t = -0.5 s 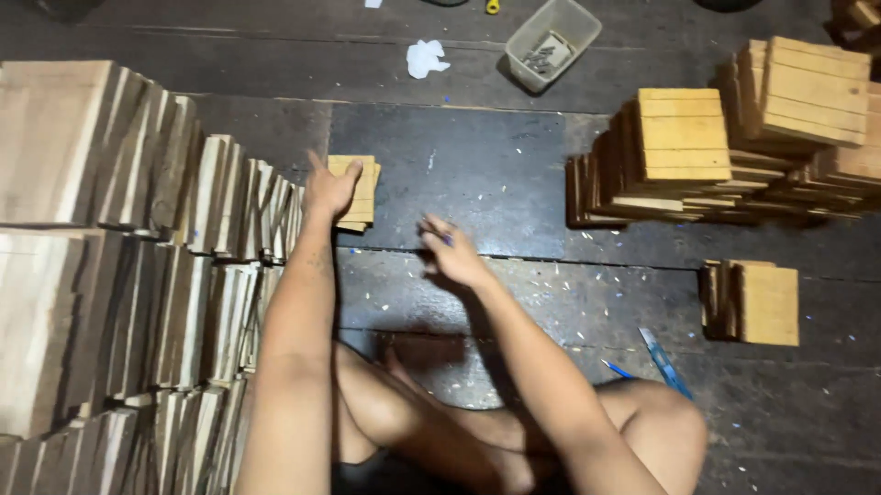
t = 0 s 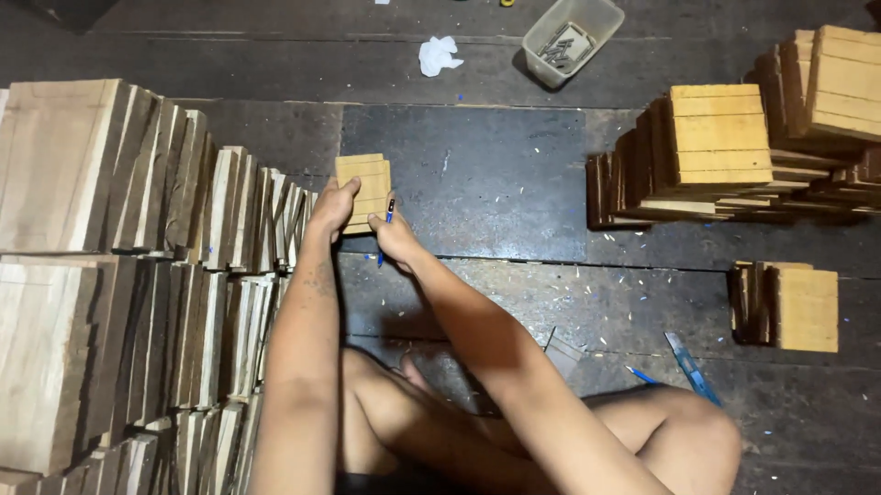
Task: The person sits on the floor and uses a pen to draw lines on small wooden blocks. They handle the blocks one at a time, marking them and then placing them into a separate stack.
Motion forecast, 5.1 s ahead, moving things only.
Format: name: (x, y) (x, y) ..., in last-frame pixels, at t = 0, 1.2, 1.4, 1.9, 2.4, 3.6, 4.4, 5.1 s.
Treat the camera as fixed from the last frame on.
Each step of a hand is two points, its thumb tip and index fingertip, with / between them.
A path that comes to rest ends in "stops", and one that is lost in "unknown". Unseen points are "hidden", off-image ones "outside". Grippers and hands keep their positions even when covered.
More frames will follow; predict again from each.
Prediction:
blue pen: (385, 227) (839, 325) (841, 325) (562, 302) (560, 302) (545, 312) (599, 305) (571, 303)
small yellow wooden block: (807, 309) (818, 304) (813, 308) (551, 301) (532, 298) stops
thin grey tracing template: (562, 353) hidden hidden (509, 343) (503, 327) (529, 293) stops
left hand: (365, 177)/(352, 181) (581, 388)/(574, 335) (578, 392)/(582, 343) (523, 368)/(494, 318) (519, 343)/(488, 301) (523, 332)/(524, 296) (534, 329)/(531, 286) (532, 312)/(536, 291)
right hand: (362, 213)/(375, 197) (779, 336)/(836, 323) (774, 335)/(843, 324) (532, 331)/(569, 300) (535, 316)/(551, 298) (533, 330)/(545, 304) (592, 300)/(591, 299) (562, 301)/(564, 300)

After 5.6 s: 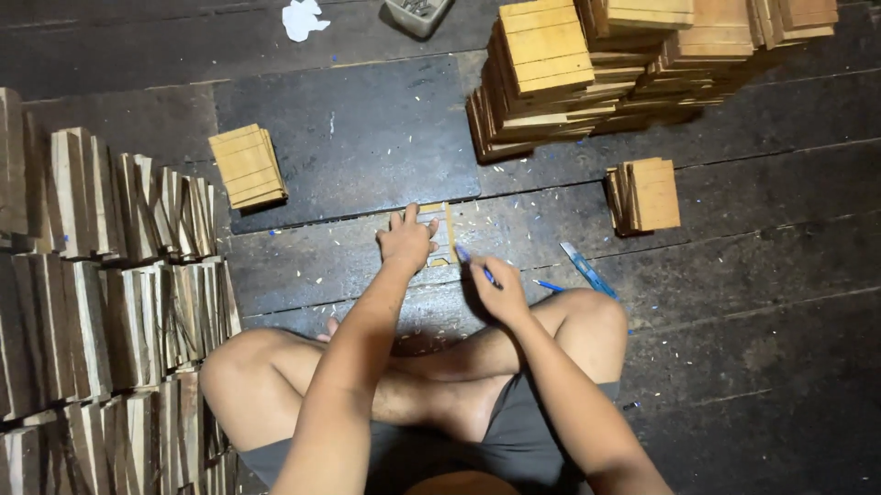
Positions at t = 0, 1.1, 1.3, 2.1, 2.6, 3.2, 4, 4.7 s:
blue pen: (479, 268) (487, 232) (439, 226) (399, 193) (417, 231) (454, 203) (445, 283) (443, 286)
left hand: (434, 246)/(435, 227) (462, 235)/(446, 230) (476, 240)/(454, 228) (469, 240)/(462, 240) (459, 235)/(457, 239) (469, 255)/(451, 225) (434, 248)/(403, 225) (433, 243)/(403, 224)
right hand: (471, 265)/(470, 267) (482, 240)/(490, 233) (434, 224)/(444, 215) (401, 212)/(396, 208) (408, 224)/(410, 219) (450, 201)/(444, 188) (439, 282)/(452, 288) (439, 282)/(456, 295)

